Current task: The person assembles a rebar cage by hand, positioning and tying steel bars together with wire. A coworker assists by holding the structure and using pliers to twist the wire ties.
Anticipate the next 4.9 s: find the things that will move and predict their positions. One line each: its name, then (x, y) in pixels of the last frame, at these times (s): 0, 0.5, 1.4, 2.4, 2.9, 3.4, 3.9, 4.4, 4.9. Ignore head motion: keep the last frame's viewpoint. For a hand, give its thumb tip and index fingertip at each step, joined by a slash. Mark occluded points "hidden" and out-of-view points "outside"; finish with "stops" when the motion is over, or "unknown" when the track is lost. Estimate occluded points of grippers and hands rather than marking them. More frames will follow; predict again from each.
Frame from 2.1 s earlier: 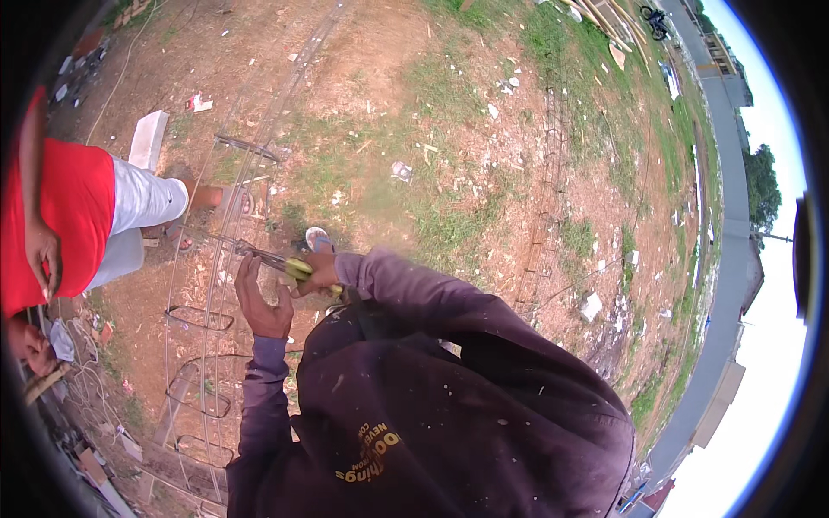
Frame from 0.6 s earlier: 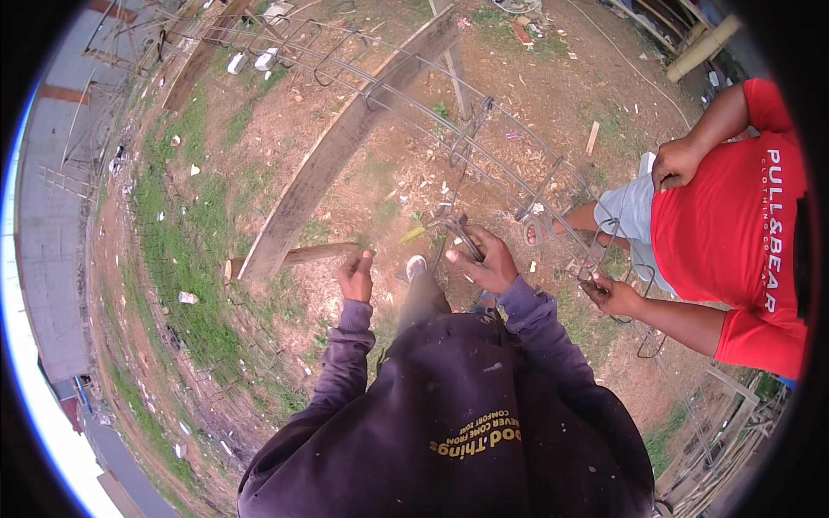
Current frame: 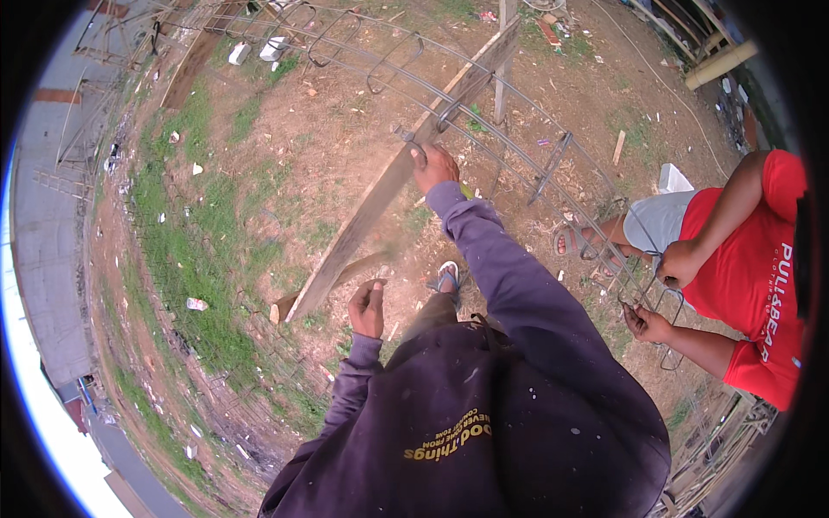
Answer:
thin tie wire: hidden (418, 214) (494, 271) (569, 410) (596, 459) hidden hidden hidden hidden
left hand: (379, 283)/(384, 282) (427, 249)/(432, 241) (488, 257)/(496, 264) (574, 415)/(570, 410) (599, 463)/(599, 457) (663, 449)/(669, 442) (694, 426)/(696, 420) (688, 442)/(688, 436) (674, 443)/(673, 439)
right hand: (412, 152)/(418, 145) (429, 226)/(423, 217) (501, 296)/(493, 297) (562, 417)/(555, 413) (589, 461)/(587, 456) (638, 455)/(635, 453) (662, 463)/(663, 461) (708, 454)/(708, 457) (709, 451)/(710, 451)

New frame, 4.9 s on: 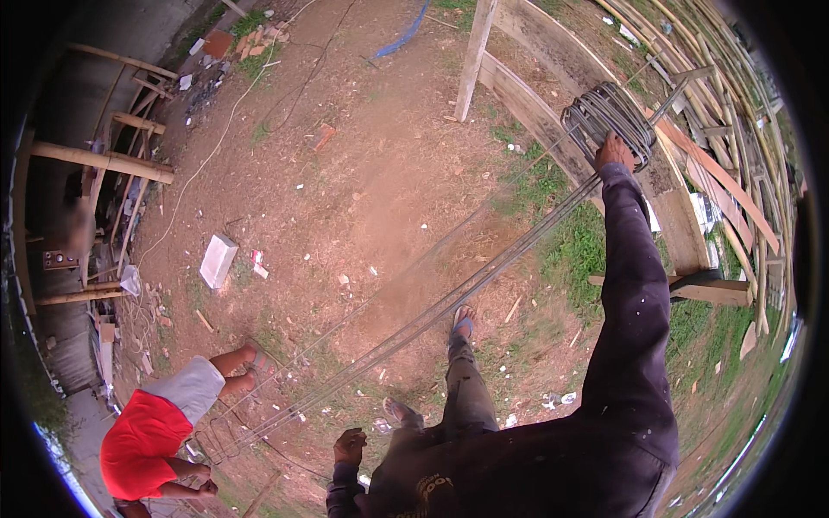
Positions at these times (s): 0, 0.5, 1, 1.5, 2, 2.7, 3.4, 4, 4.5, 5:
rectangular steel stirrup: (589, 133) (494, 216) (310, 368) (270, 395) (253, 409) (254, 422) (255, 421) (257, 415) (254, 417) (241, 424)
rectangular steel stirrup: (595, 131) (494, 217) (305, 376) (266, 402) (281, 397) (284, 402) stops
rectangular steel stirrup: (598, 127) (497, 213) (304, 377) (266, 404) (280, 399) (279, 406) stops
left hand: (363, 436)/(360, 430) (372, 446)/(373, 442) (362, 490)/(365, 487) (287, 456)/(287, 452) (267, 422)/(264, 419) (259, 441)/(233, 430) (226, 424)/(229, 426) (254, 443)/(229, 431) unknown
right hand: (608, 149)/(611, 139) (506, 221)/(517, 206) (311, 373)/(320, 357) (270, 401)/(279, 393) (293, 389)/(301, 378) (290, 384)/(298, 380) (270, 417)/(273, 410) (273, 409)/(275, 403) (270, 414)/(274, 409) (258, 422)/(261, 418)

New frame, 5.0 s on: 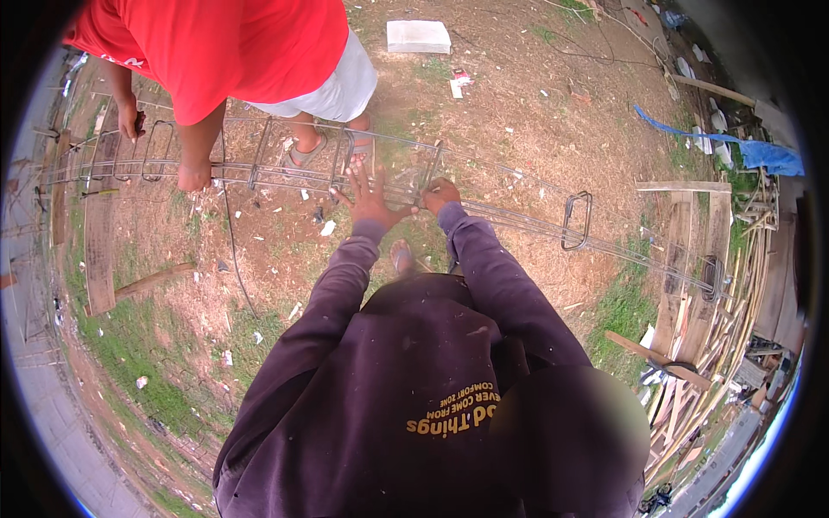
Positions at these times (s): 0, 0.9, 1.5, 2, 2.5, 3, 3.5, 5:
rectangular steel stirrup: (575, 220) (582, 213) (616, 232) (540, 210) (505, 194) stops
rectangular steel stirrup: (579, 221) (586, 215) (617, 232) (618, 234) (618, 234) (618, 234) (618, 234) (552, 209)
right hand: (422, 192)/(429, 192) (573, 218)/(585, 218) (618, 231)/(620, 233) (541, 213)/(543, 215) (492, 197)/(495, 199) (548, 203)/(544, 201) (534, 261)/(528, 259) (556, 218)/(557, 221)

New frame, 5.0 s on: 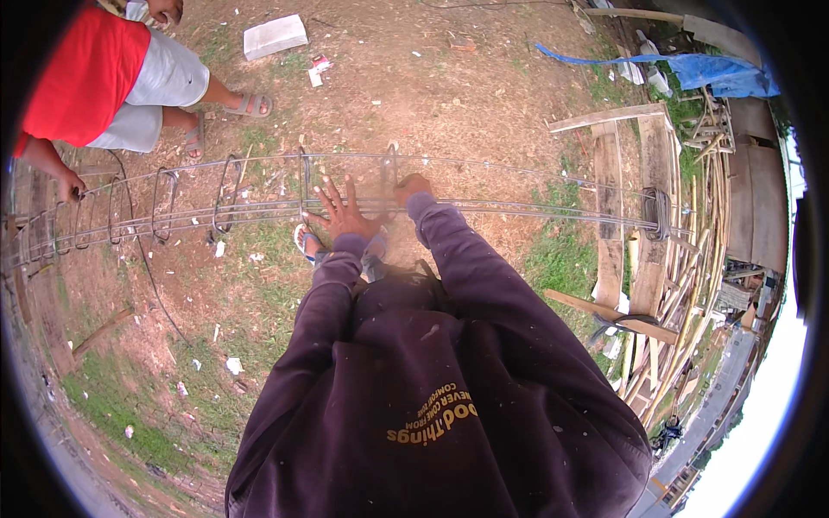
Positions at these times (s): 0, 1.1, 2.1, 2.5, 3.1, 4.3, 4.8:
rectangular steel stirrup: (390, 179) (389, 184) (391, 190) (392, 188) (393, 195) (390, 201) (395, 203)
left hand: (394, 218)/(347, 175) (362, 220)/(368, 208) (384, 210)/(375, 215) (398, 214)/(376, 220) (399, 219)/(387, 223) (402, 228)/(389, 229) (406, 233)/(392, 233)
right hand: (395, 188)/(402, 190) (417, 245)/(416, 249) (392, 236)/(398, 233) (393, 239)/(398, 238) (404, 232)/(401, 230) (404, 252)/(408, 247) (396, 256)/(397, 250)

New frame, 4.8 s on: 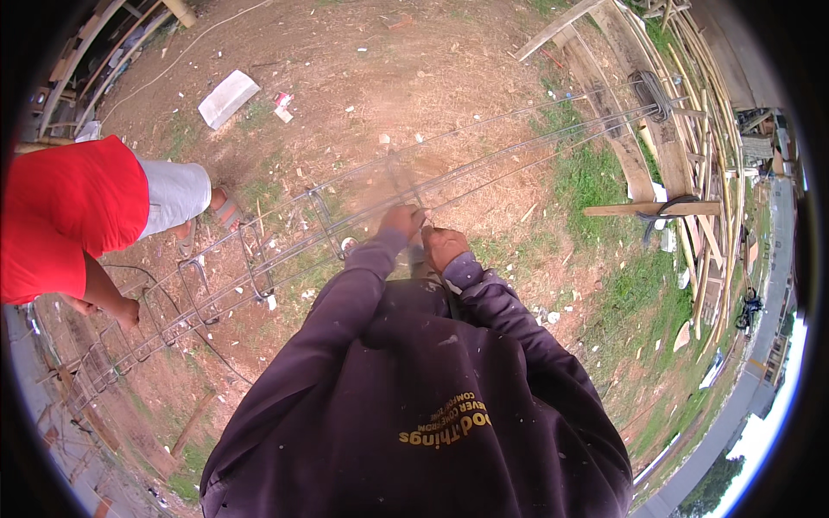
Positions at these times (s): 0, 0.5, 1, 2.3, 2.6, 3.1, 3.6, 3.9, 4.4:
rectangular steel stirrup: (407, 189) (401, 185) (409, 172) hidden hidden hidden hidden (432, 108) (432, 108)
thin tie wire: hidden hidden hidden hidden hidden hidden (142, 443) (167, 450) (173, 435)
left hand: (430, 211)/(418, 217) (426, 209)/(416, 214) (402, 216)/(397, 208) (317, 420)/(321, 414) (312, 444)/(320, 440) (240, 435)/(246, 431) (208, 465)/(215, 458) (166, 451)/(171, 439) (171, 437)/(177, 433)
right hand: (430, 236)/(429, 230) (432, 232)/(428, 243) (428, 198)/(426, 188) (295, 364)/(308, 351) (268, 371)/(272, 356) (196, 410)/(197, 401) (141, 447)/(148, 440) (169, 460)/(173, 459) (232, 456)/(230, 456)

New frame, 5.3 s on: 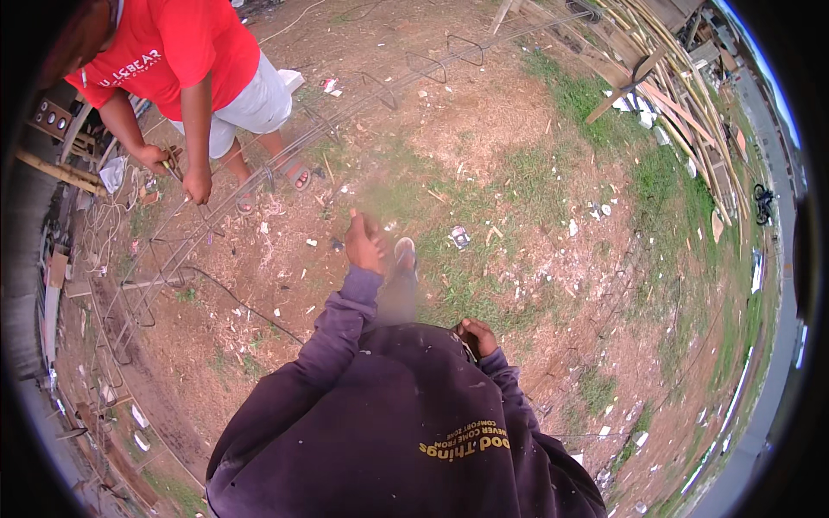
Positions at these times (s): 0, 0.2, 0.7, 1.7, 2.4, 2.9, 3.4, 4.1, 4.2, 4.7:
rectangular steel stirrup: hidden hidden hidden hidden hidden (578, 7) (577, 13) (541, 27) (539, 29) (500, 45)
thin tie wire: (356, 212) (368, 172) (400, 39) outside outside hidden hidden hidden hidden hidden
left hand: (353, 210)/(371, 229) (360, 166)/(376, 186) (394, 39)/(398, 56) outside outside (536, 12)/(528, 15) (553, 22)/(542, 28) (503, 38)/(469, 32) (503, 40)/(469, 34) (508, 48)/(475, 45)
right hand: (465, 321)/(458, 329) (486, 279)/(477, 289) (527, 174)/(526, 192) (609, 72)/(598, 65) (568, 7)/(567, 10) (578, 8)/(582, 6) (574, 9)/(574, 6) (539, 22)/(540, 24) (533, 22)/(535, 26) (499, 41)/(501, 46)

